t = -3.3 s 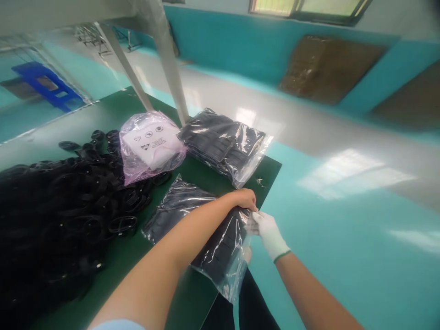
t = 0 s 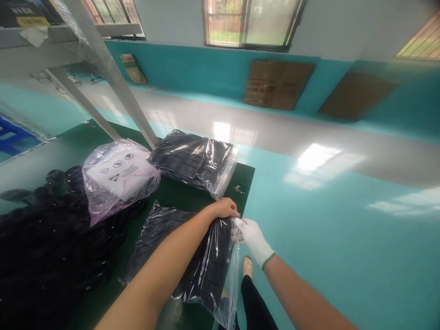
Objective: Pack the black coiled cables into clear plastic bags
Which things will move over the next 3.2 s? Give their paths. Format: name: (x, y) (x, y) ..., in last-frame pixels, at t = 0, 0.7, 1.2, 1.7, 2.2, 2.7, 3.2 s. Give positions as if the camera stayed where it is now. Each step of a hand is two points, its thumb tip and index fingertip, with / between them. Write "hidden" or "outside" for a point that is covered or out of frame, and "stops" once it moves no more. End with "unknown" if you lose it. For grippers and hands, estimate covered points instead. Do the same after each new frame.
clear plastic bag filled with black cables: (187, 261) (188, 261) (190, 259) (188, 262) (186, 269) (182, 242) (198, 161)
left hand: (238, 217)/(235, 217) (239, 218)/(236, 219) (241, 219)/(238, 220) (239, 221)/(234, 216) (147, 244)/(141, 243) (118, 252)/(121, 235) (160, 135)/(154, 134)
right hand: (235, 220)/(236, 225) (231, 241)/(237, 249) (228, 312)/(228, 326) (235, 309)/(236, 304) (224, 251)/(229, 250) unknown

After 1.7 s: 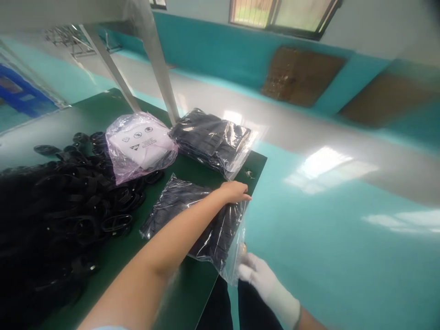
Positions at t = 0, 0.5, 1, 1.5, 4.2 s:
clear plastic bag filled with black cables: (198, 225) (194, 232) (198, 203) (219, 132) (222, 136)
left hand: (249, 197)/(244, 194) (165, 204)/(158, 204) (149, 199)/(148, 189) (185, 106)/(178, 105) outside
right hand: (238, 265)/(239, 262) (233, 220)/(236, 221) unknown

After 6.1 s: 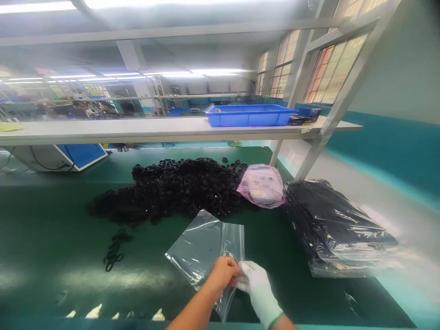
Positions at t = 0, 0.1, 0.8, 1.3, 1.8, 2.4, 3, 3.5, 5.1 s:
empty clear zip bag: (206, 254) (208, 252) (206, 252) (217, 249) (218, 246) (239, 266) (237, 270) (240, 267) (286, 281)
left hand: (238, 270)/(239, 272) (238, 269)/(240, 271) (229, 262)/(231, 263) (231, 251)/(232, 255) (238, 265)/(241, 270) (216, 241)/(218, 238) (241, 251)/(238, 237) (237, 246)/(237, 232) (249, 258)/(254, 241)

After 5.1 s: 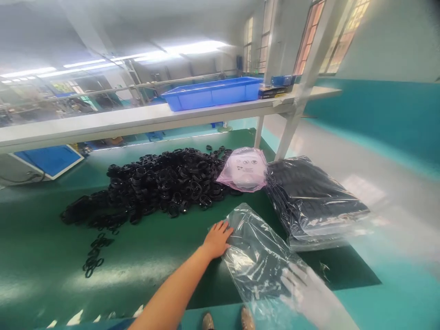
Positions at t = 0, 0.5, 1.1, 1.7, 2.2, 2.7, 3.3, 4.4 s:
empty clear zip bag: (265, 266) (251, 255) (255, 258) (252, 250) (250, 239) stops
black coiled cable: hidden hidden hidden hidden hidden hidden (161, 227) (150, 233)
black coiled cable: hidden hidden hidden hidden hidden (198, 204) (193, 237) (169, 238)
left hand: (228, 249)/(234, 231) (219, 193)/(218, 189) (235, 213)/(239, 207) (235, 223)/(238, 210) (179, 226)/(181, 222) (178, 215)/(178, 213) (160, 224)/(164, 220) (144, 233)/(156, 226)

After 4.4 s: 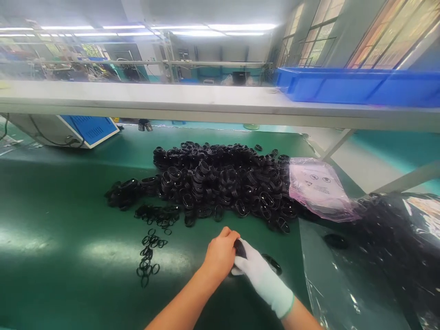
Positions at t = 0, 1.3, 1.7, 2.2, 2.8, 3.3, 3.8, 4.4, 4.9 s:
black coiled cable: (239, 249) (247, 264) (243, 259) (240, 272) (238, 275) (235, 263) (240, 269) (234, 267) (235, 267)
left hand: (230, 248)/(242, 239) (234, 254)/(240, 241) (248, 280)/(244, 279) (228, 266)/(239, 256) (227, 260)/(238, 255) (231, 259)/(233, 256) (237, 259)/(242, 253) (225, 261)/(240, 251) (225, 261)/(240, 253)
right hand: (232, 256)/(231, 239) (250, 265)/(239, 252) (246, 268)/(236, 246) (243, 282)/(231, 265) (242, 275)/(228, 263) (233, 273)/(234, 247) (236, 275)/(229, 259) (240, 288)/(228, 259) (238, 277)/(227, 260)

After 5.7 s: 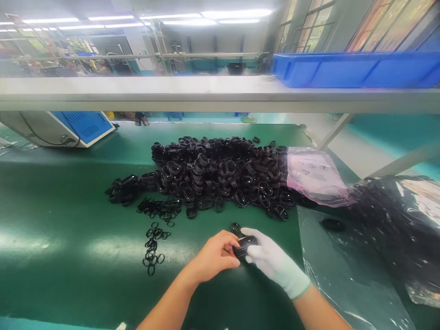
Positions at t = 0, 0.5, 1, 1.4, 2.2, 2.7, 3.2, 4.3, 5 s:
black coiled cable: (245, 247) (227, 251) (237, 250) (236, 254) (250, 253) stops
black coiled cable: (271, 249) (271, 249) (275, 246) (272, 248) (260, 250) (261, 249) (260, 250) (254, 252) (254, 246)
black coiled cable: (237, 229) (237, 229) (237, 229) (237, 229) (237, 229) (234, 229) (244, 254) stops
black coiled cable: hidden hidden hidden hidden (207, 202) (207, 202) (207, 202) (232, 249) (238, 255)
left hand: (236, 263)/(241, 253) (221, 265)/(230, 251) (226, 272)/(243, 250) (227, 276)/(240, 249) (253, 271)/(251, 240) (240, 239)/(239, 222) (245, 276)/(246, 244) (234, 265)/(230, 237) (234, 265)/(240, 239)
right hand: (250, 250)/(242, 234) (281, 250)/(278, 237) (274, 255)/(260, 249) (263, 251)/(268, 239) (259, 255)/(252, 247) (255, 257)/(255, 250) (255, 257)/(255, 248) (250, 257)/(254, 252) (243, 259)/(259, 242)

